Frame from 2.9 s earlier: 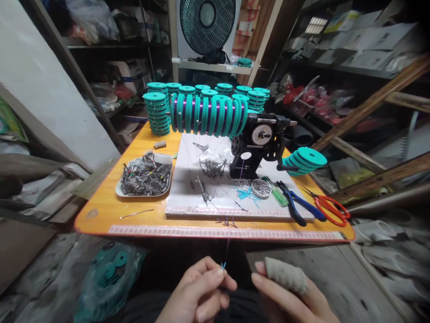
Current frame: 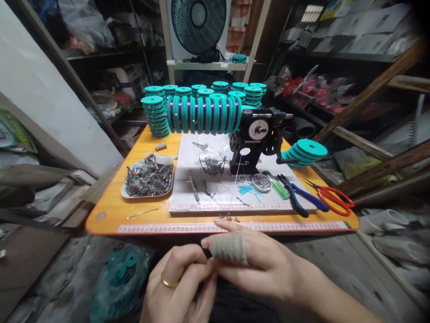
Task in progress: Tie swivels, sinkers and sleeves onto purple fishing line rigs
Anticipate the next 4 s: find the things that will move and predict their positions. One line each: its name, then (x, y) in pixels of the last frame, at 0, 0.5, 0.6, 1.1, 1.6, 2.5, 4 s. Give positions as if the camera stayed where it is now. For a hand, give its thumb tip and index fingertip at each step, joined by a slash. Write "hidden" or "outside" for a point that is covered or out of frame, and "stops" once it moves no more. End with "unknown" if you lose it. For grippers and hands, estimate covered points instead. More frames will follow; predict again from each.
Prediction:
purple fishing line rig with swivel and sinker: (211, 258) (215, 244) (217, 245) (218, 245) (209, 251) (210, 258) (214, 264)
left hand: (205, 265)/(211, 274) (205, 258)/(212, 257) (209, 261)/(216, 257) (209, 259)/(220, 262) (213, 255)/(206, 272) (205, 266)/(207, 270) (210, 260)/(210, 270)
right hand: (224, 268)/(213, 260) (216, 232)/(207, 240) (213, 230)/(207, 239) (211, 227)/(204, 233) (213, 267)/(211, 265) (224, 269)/(216, 273) (219, 263)/(215, 267)

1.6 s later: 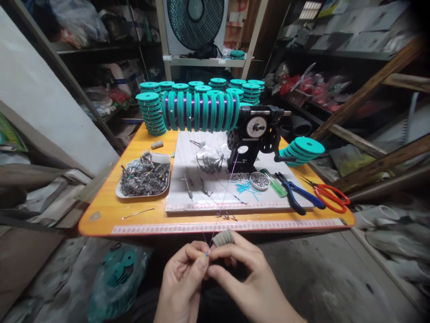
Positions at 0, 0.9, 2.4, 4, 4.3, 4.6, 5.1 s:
purple fishing line rig with swivel and sinker: (207, 251) (208, 259) (211, 265) (211, 258) (208, 262) (209, 266) (207, 262)
left hand: (210, 256)/(204, 272) (202, 267)/(205, 272) (208, 261)/(208, 271) (204, 265)/(211, 270) (208, 259)/(201, 276) (210, 263)/(209, 277) (208, 258)/(203, 275)
right hand: (211, 268)/(209, 266) (222, 271)/(213, 275) (217, 264)/(212, 269) (209, 239)/(205, 247) (217, 271)/(220, 274) (211, 261)/(208, 263) (211, 280)/(215, 278)

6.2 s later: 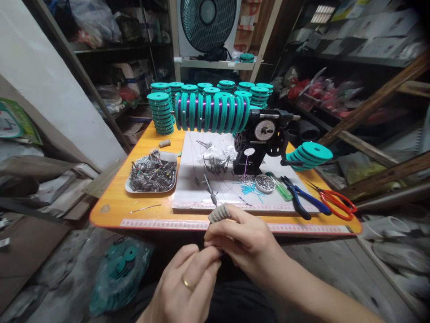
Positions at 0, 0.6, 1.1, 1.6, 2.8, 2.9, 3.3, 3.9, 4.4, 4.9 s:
purple fishing line rig with swivel and sinker: (219, 250) (211, 254) (214, 243) (216, 236) (204, 236) (204, 236) (211, 248) (209, 259) (170, 272) (186, 257)
left hand: (211, 266)/(219, 268) (210, 256)/(206, 273) (209, 231)/(210, 236) (217, 237)/(218, 240) unknown
right hand: (214, 235)/(210, 241) (219, 253)/(215, 255) (226, 241)/(221, 243) (222, 236)/(221, 236) (218, 238)/(213, 238) (218, 238)/(213, 240) (225, 242)/(222, 248) (223, 254)/(219, 259) (187, 271)/(177, 276) (195, 252)/(189, 258)

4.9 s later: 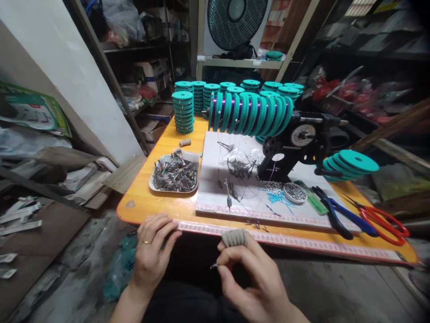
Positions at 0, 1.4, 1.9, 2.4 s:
purple fishing line rig with swivel and sinker: (214, 265) hidden hidden (197, 284)
right hand: (227, 263)/(223, 269) (220, 293)/(211, 270) (224, 263)/(212, 269) (208, 284)/(197, 283)

